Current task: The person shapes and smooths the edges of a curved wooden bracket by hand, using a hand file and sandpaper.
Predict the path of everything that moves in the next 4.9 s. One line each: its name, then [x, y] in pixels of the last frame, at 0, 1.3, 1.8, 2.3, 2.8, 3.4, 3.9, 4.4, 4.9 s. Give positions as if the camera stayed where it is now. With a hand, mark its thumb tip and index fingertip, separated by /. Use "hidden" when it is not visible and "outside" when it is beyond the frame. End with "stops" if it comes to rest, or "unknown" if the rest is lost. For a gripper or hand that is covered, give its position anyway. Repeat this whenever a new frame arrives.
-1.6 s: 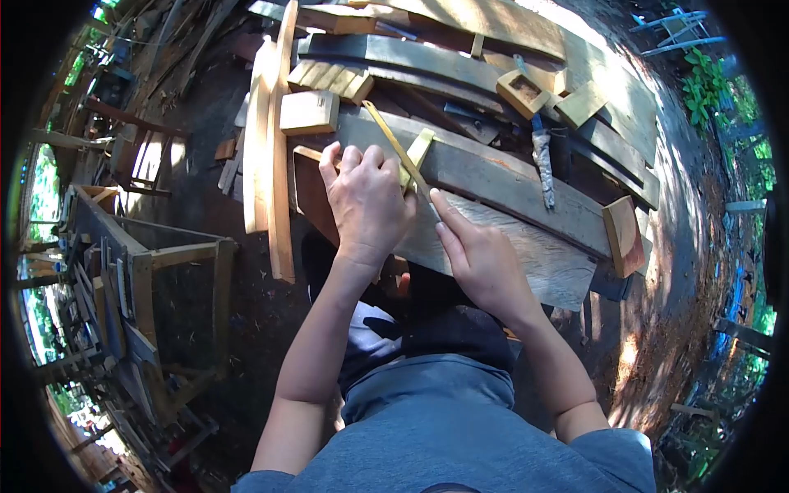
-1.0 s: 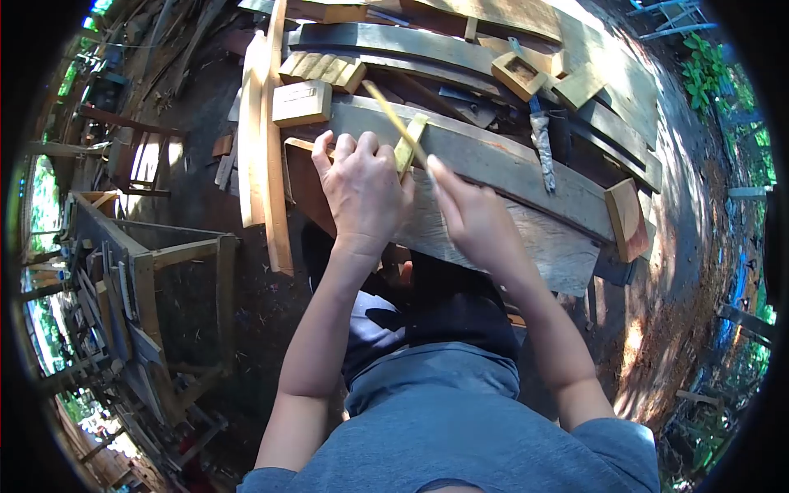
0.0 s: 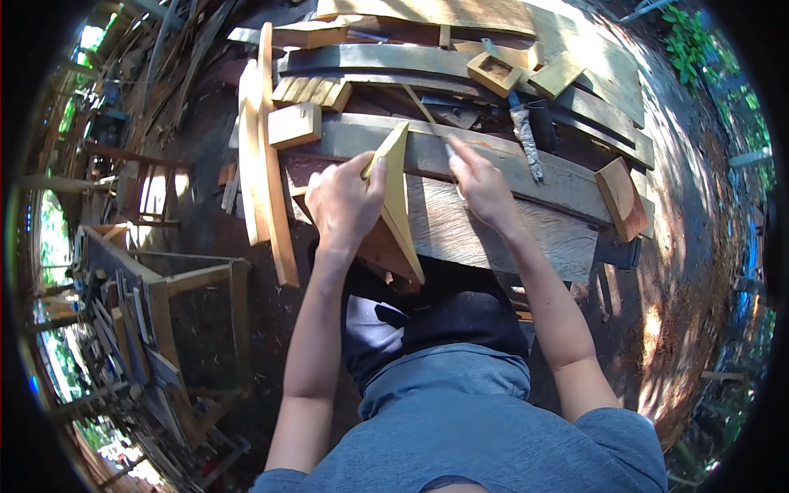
curved wooden bracket: [392, 197] [393, 197] [394, 199] [394, 200] [391, 211] [435, 190] [442, 192] [405, 126] [331, 188]
long hand file with wrapped handle: [438, 131] [396, 123] [408, 123] [408, 132] [475, 114] [517, 134] [502, 129] [441, 142] [402, 151]
left hand: [382, 160]/[370, 155] [385, 167]/[370, 153] [384, 168]/[372, 153] [386, 167]/[372, 155] [386, 196]/[379, 172] [428, 162]/[430, 134] [415, 188]/[451, 149] [395, 158]/[428, 132] [341, 249]/[325, 223]
right hand: [454, 158]/[451, 137] [412, 151]/[409, 133] [429, 150]/[424, 131] [424, 157]/[420, 137] [469, 147]/[470, 168] [512, 211]/[482, 196] [497, 222]/[464, 200] [435, 214]/[428, 203] [394, 247]/[385, 238]

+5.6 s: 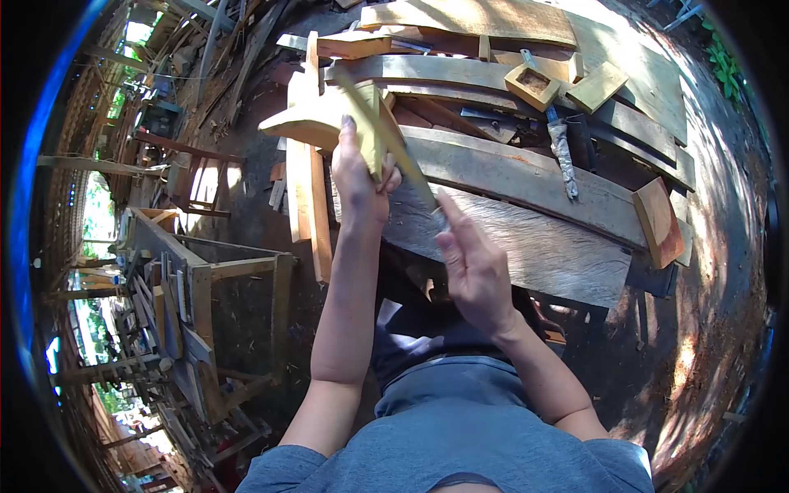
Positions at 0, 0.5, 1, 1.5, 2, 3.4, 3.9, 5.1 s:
curved wooden bracket: [353, 110] [336, 139] [348, 130] [341, 127] [340, 133] [336, 133] [339, 136] [342, 130]
long hand file with wrapped handle: [409, 168] [354, 206] [369, 184] [361, 157] [347, 209] [346, 164] [350, 170] [337, 182]
left hand: [343, 116]/[374, 137] [317, 147]/[345, 149] [329, 142]/[346, 139] [338, 141]/[347, 138] [331, 144]/[344, 138] stops
right hand: [439, 236]/[446, 183] [404, 272]/[385, 225] [409, 250]/[394, 201] [395, 219]/[382, 173] [398, 270]/[375, 225] [387, 223]/[370, 179] [394, 227]/[374, 185] [379, 234]/[360, 190]

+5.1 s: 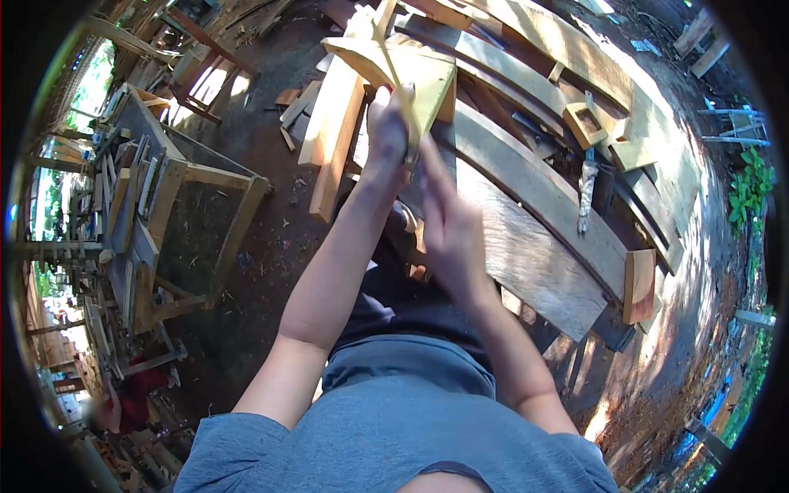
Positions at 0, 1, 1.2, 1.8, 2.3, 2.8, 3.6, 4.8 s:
long hand file with wrapped handle: [409, 116] [422, 115] [440, 111] [422, 134] [440, 99] [414, 136] [425, 114] [447, 87]
right hand: [425, 185]/[428, 134] [434, 199]/[440, 146] [444, 172]/[448, 131] [423, 214]/[433, 164] [438, 170]/[438, 134] [420, 218]/[429, 163] [437, 190]/[435, 145] [447, 150]/[451, 110]

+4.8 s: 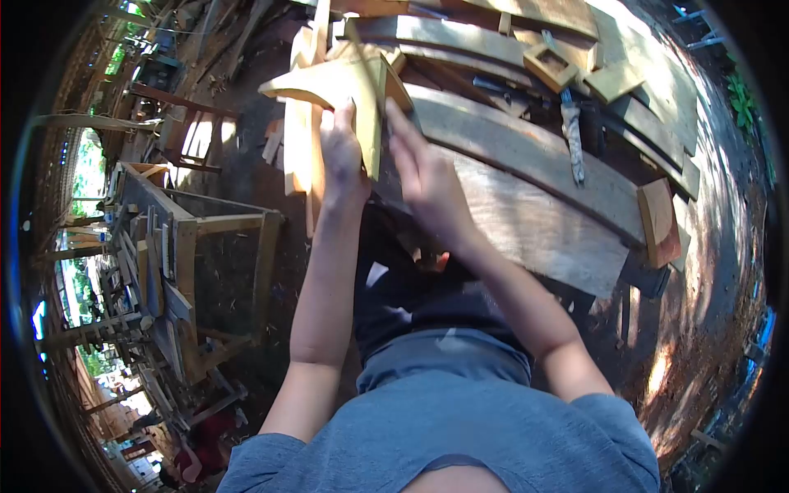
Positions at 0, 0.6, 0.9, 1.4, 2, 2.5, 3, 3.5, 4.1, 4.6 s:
curved wooden bracket: [356, 89] [354, 85] [364, 87] [371, 85] [371, 86] [373, 80] [372, 85] stops
long hand file with wrapped handle: [376, 84] [398, 71] [373, 113] [354, 152] [390, 93] [355, 152] [384, 83] [370, 106] [384, 82] [386, 76]
left hand: [340, 98]/[361, 93] [332, 96]/[361, 93] [338, 93]/[362, 95] [349, 93]/[366, 97] [354, 100]/[371, 97] [356, 105]/[366, 99] [353, 102]/[375, 99] [349, 100]/[362, 94] [350, 104]/[367, 97] [347, 100]/[386, 105]
right hand: [396, 144]/[389, 104] [411, 117]/[402, 91] [401, 174]/[393, 124] [394, 226]/[382, 177] [409, 164]/[408, 114] [402, 230]/[388, 181] [405, 154]/[396, 103] [404, 180]/[398, 131] [406, 146]/[401, 102] [403, 131]/[402, 86]

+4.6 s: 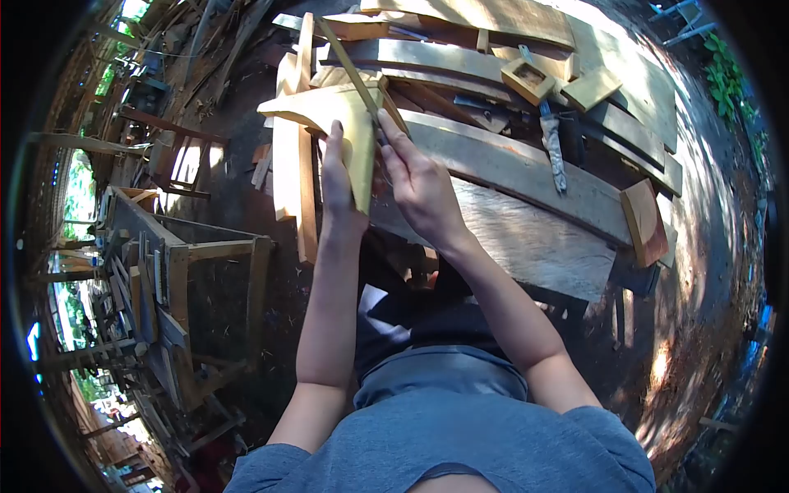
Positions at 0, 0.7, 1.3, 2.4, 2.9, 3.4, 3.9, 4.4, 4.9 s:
long hand file with wrapped handle: [369, 101] [402, 124] [377, 101] [378, 126] [376, 103] [401, 140] [373, 133] [370, 114] [359, 126]
left hand: [332, 126]/[370, 129] [337, 131]/[358, 137] [339, 132]/[370, 140] [344, 130]/[372, 140] [340, 128]/[357, 130] [347, 132]/[359, 138] [337, 127]/[353, 138] [344, 130]/[367, 136] [337, 135]/[361, 138]
right hand: [387, 154]/[384, 111] [416, 196]/[419, 146] [395, 164]/[389, 116] [405, 194]/[397, 143] [393, 161]/[390, 113] [419, 206]/[414, 159] [403, 198]/[391, 152] [400, 178]/[389, 132] [387, 193]/[377, 144]

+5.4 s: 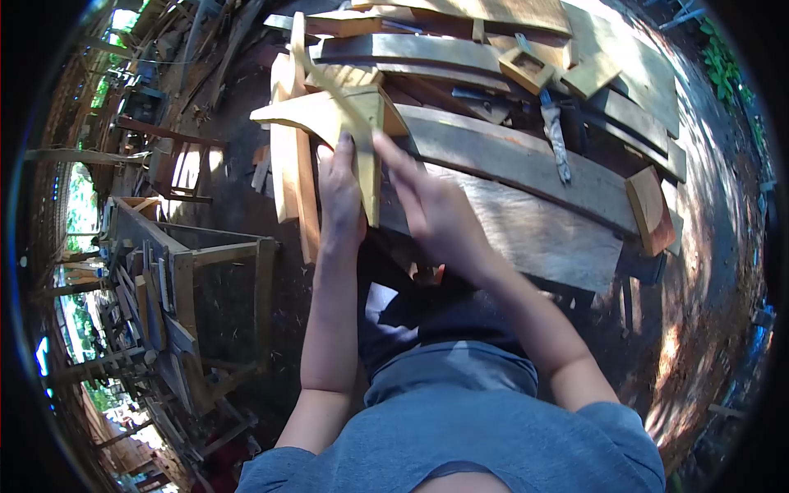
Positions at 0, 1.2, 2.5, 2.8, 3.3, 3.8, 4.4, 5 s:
curved wooden bracket: [350, 120] [370, 143] [412, 148] [428, 168] [433, 175] [414, 174] [407, 161] [404, 161]
long hand file with wrapped handle: [359, 121] [482, 115] [511, 147] [493, 136] [457, 136] [433, 119] [427, 111] [426, 110]
left hand: [339, 133]/[370, 140] [344, 196]/[353, 162] [426, 121]/[424, 99] [421, 136]/[421, 125] [419, 136]/[424, 128] [412, 164]/[388, 156] [418, 172]/[394, 151] [431, 170]/[397, 147]
right hand: [397, 184]/[381, 134] [471, 163]/[474, 175] [499, 182]/[504, 171] [490, 189]/[498, 166] [477, 196]/[469, 173] [462, 197]/[449, 141] [454, 181]/[438, 138] [453, 170]/[437, 123]

